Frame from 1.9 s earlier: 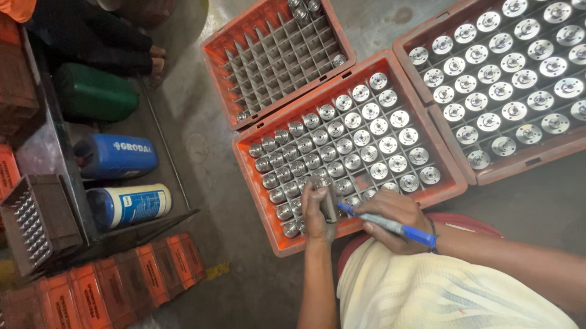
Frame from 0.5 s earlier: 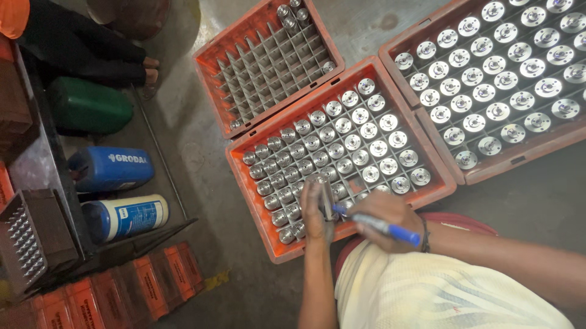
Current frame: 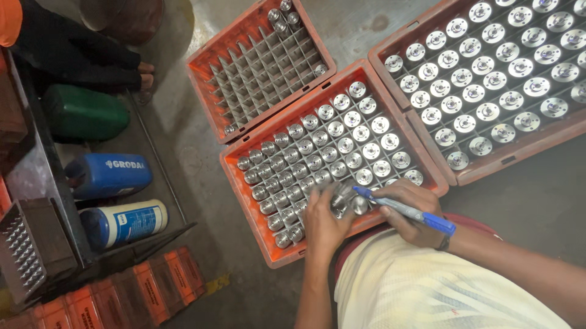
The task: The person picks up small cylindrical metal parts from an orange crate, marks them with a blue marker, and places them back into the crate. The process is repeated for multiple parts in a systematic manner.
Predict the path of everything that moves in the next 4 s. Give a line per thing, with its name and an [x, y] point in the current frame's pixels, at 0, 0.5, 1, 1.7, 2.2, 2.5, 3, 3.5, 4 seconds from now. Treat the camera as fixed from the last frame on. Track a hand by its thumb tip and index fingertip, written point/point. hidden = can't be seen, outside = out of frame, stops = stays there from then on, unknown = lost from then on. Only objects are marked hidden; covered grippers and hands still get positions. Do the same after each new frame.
blue marker: [405, 210] [406, 206] [386, 212] [359, 243] [374, 225] [374, 221] [363, 224] [350, 232] [352, 222]
cylindrical metal part: hidden hidden [295, 232] [305, 214] [307, 229] stops
cylindrical metal part: [260, 193] [260, 193] [260, 193] [260, 193] [260, 193] [260, 193] [246, 202] [305, 208] [263, 196]
left hand: [352, 207]/[336, 186] [329, 210]/[317, 199] [306, 235]/[291, 228] [301, 203]/[305, 192] [317, 232]/[308, 219] [284, 209]/[266, 200] [242, 209]/[243, 191] [290, 195]/[299, 187] [273, 197]/[256, 190]
right hand: [385, 206]/[378, 192] [385, 204]/[380, 191] [368, 212]/[360, 200] [344, 245]/[336, 235] [357, 225]/[348, 213] [356, 221]/[347, 208] [345, 225]/[337, 214] [336, 233]/[327, 223] [336, 223]/[327, 211]

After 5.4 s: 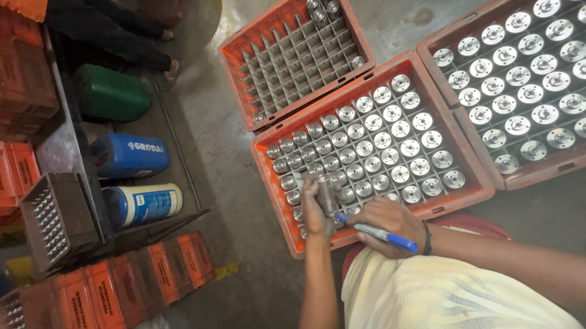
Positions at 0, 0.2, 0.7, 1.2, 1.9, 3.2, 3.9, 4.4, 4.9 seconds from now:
blue marker: [376, 233] [384, 218] [394, 214] [390, 221] [393, 211] [401, 209] [404, 213] [399, 217] [413, 203]
cylindrical metal part: [327, 198] [299, 184] hidden hidden hidden hidden hidden hidden hidden
cylindrical metal part: [316, 169] [316, 169] [304, 175] [335, 187] [314, 171] hidden hidden hidden hidden
cylindrical metal part: hidden hidden hidden hidden hidden hidden [325, 156] [350, 176] [338, 160]
left hand: [314, 185]/[319, 174] [308, 186]/[289, 176] [313, 178]/[301, 169] [321, 175]/[328, 163] [326, 173]/[312, 162] [330, 170]/[320, 161] [312, 150]/[316, 139] [344, 161]/[346, 153] [344, 170]/[330, 148]
right hand: [361, 233]/[352, 222] [367, 217]/[359, 206] [374, 213]/[368, 201] [369, 217]/[363, 206] [374, 209]/[369, 197] [381, 207]/[378, 194] [386, 209]/[381, 196] [384, 213]/[378, 200] [392, 199]/[390, 186]

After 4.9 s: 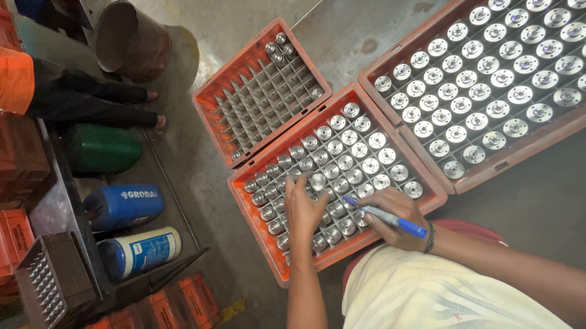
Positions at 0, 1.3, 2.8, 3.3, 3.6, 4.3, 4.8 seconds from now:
blue marker: [385, 217] [391, 230] [386, 205] [387, 195] [388, 186] [376, 194] [380, 180]
cylindrical metal part: hidden hidden [336, 185] [309, 157] hidden hidden hidden
cylindrical metal part: hidden hidden hidden hidden [303, 150] [332, 172] [314, 152]
left hand: [323, 192]/[307, 174] [333, 180]/[338, 171] [334, 174]/[328, 157] [320, 152]/[308, 147] [316, 146]/[299, 141] [322, 151]/[328, 144] [324, 153]/[302, 138]
right hand: [367, 215]/[362, 203] [375, 230]/[367, 219] [369, 205]/[362, 194] [370, 196]/[365, 186] [372, 186]/[367, 174] [361, 196]/[354, 186] [362, 181]/[356, 170]

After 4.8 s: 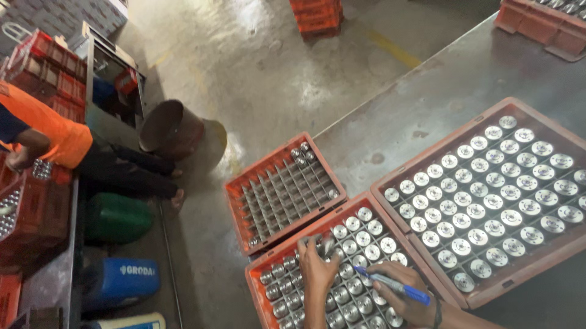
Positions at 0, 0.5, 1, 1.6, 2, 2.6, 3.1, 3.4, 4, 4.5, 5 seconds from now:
blue marker: [393, 284] [400, 287] [385, 310] [388, 295] [392, 292] [391, 296] [381, 301] [377, 316] [381, 299] [383, 295] [377, 313]
cylindrical metal part: hidden [311, 253] [340, 268] [313, 255] [318, 248] hidden hidden hidden hidden hidden hidden
cylindrical metal part: hidden hidden hidden hidden hidden [289, 260] [333, 278] [328, 278] [300, 264] hidden hidden
cylindrical metal part: hidden hidden hidden hidden hidden hidden hidden hidden hidden [302, 277] [329, 285]
left hand: [337, 249]/[317, 233] [318, 252]/[305, 246] [319, 256]/[337, 248] [321, 252]/[312, 249] [339, 251]/[313, 239] [284, 257]/[281, 247] [318, 262]/[324, 255] [317, 266]/[326, 259] [305, 270]/[291, 261] [312, 276]/[298, 263] [315, 274]/[323, 267]
right hand: [374, 283]/[369, 271] [382, 285]/[376, 273] [371, 308]/[362, 298] [375, 296]/[367, 284] [378, 293]/[370, 280] [373, 295]/[366, 283] [367, 304]/[359, 289] [364, 319]/[355, 307] [365, 300]/[358, 289] [368, 297]/[359, 285] [360, 315]/[353, 304]

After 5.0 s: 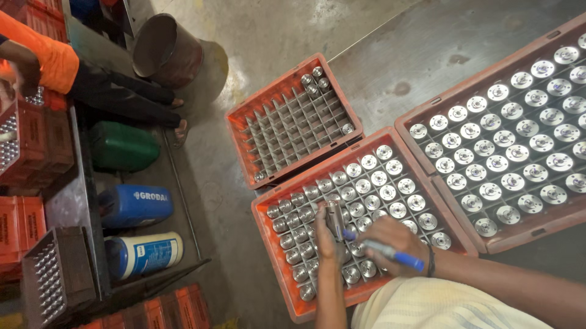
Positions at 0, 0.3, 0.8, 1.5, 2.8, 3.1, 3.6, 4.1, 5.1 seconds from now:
blue marker: [385, 249] [382, 247] [390, 235] [383, 240] [396, 233] [371, 250] [380, 249] [382, 245] [369, 246]
cylindrical metal part: [335, 219] [335, 221] [318, 207] hidden hidden hidden hidden hidden hidden
cylindrical metal part: hidden hidden hidden hidden [297, 218] [324, 220] [332, 229] [295, 213] hidden
cylindrical metal part: [299, 198] [299, 198] [299, 198] [299, 198] [299, 198] [299, 198] [299, 198] [299, 198] [324, 219]
left hand: [322, 209]/[330, 202] [327, 209]/[329, 200] [328, 210]/[314, 198] [321, 202]/[335, 195] [304, 219]/[288, 211] [309, 210]/[321, 201] [327, 221]/[319, 206] [306, 208]/[289, 199] [313, 210]/[320, 201]
right hand: [367, 250]/[361, 240] [366, 249]/[359, 240] [374, 237]/[367, 225] [366, 240]/[359, 230] [379, 234]/[371, 221] [353, 251]/[343, 241] [364, 251]/[356, 240] [365, 247]/[356, 234] [353, 246]/[345, 237]

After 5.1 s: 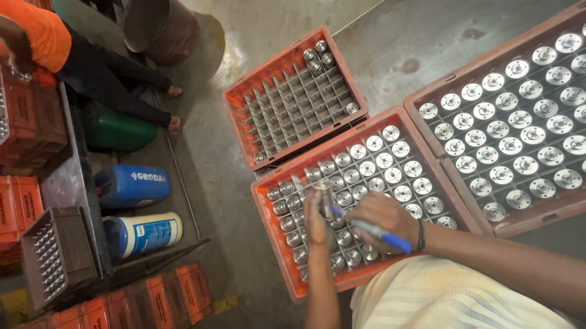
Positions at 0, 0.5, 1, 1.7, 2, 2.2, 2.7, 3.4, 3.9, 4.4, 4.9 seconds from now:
blue marker: [372, 229] [377, 230] [380, 225] [373, 237] [375, 247] [372, 247] [377, 229] [368, 233] [370, 246] [374, 229] [365, 237]
cylindrical metal part: [325, 201] [330, 212] [304, 182] stops
cylindrical metal part: [287, 187] [287, 187] [286, 188] [326, 213] [328, 215] [319, 214] [287, 187] stops
cylindrical metal part: [294, 202] [294, 202] [294, 202] [294, 202] [294, 202] [298, 203] [309, 207] [324, 212] [321, 217] [294, 202] [294, 202]
left hand: [314, 192]/[321, 183] [324, 199]/[319, 189] [299, 194]/[278, 181] [308, 199]/[326, 193] [324, 203]/[320, 193] [304, 198]/[319, 193] [289, 202]/[275, 194] [307, 204]/[308, 194] [308, 206]/[315, 197] [290, 216]/[272, 205] [300, 204]/[312, 198]
right hand: [355, 230]/[347, 220] [360, 232]/[353, 220] [362, 227]/[354, 215] [354, 237]/[347, 226] [361, 248]/[350, 240] [359, 250]/[348, 241] [360, 234]/[352, 221] [350, 235]/[344, 226] [356, 249]/[346, 240] [358, 233]/[350, 221] [349, 240]/[341, 231]

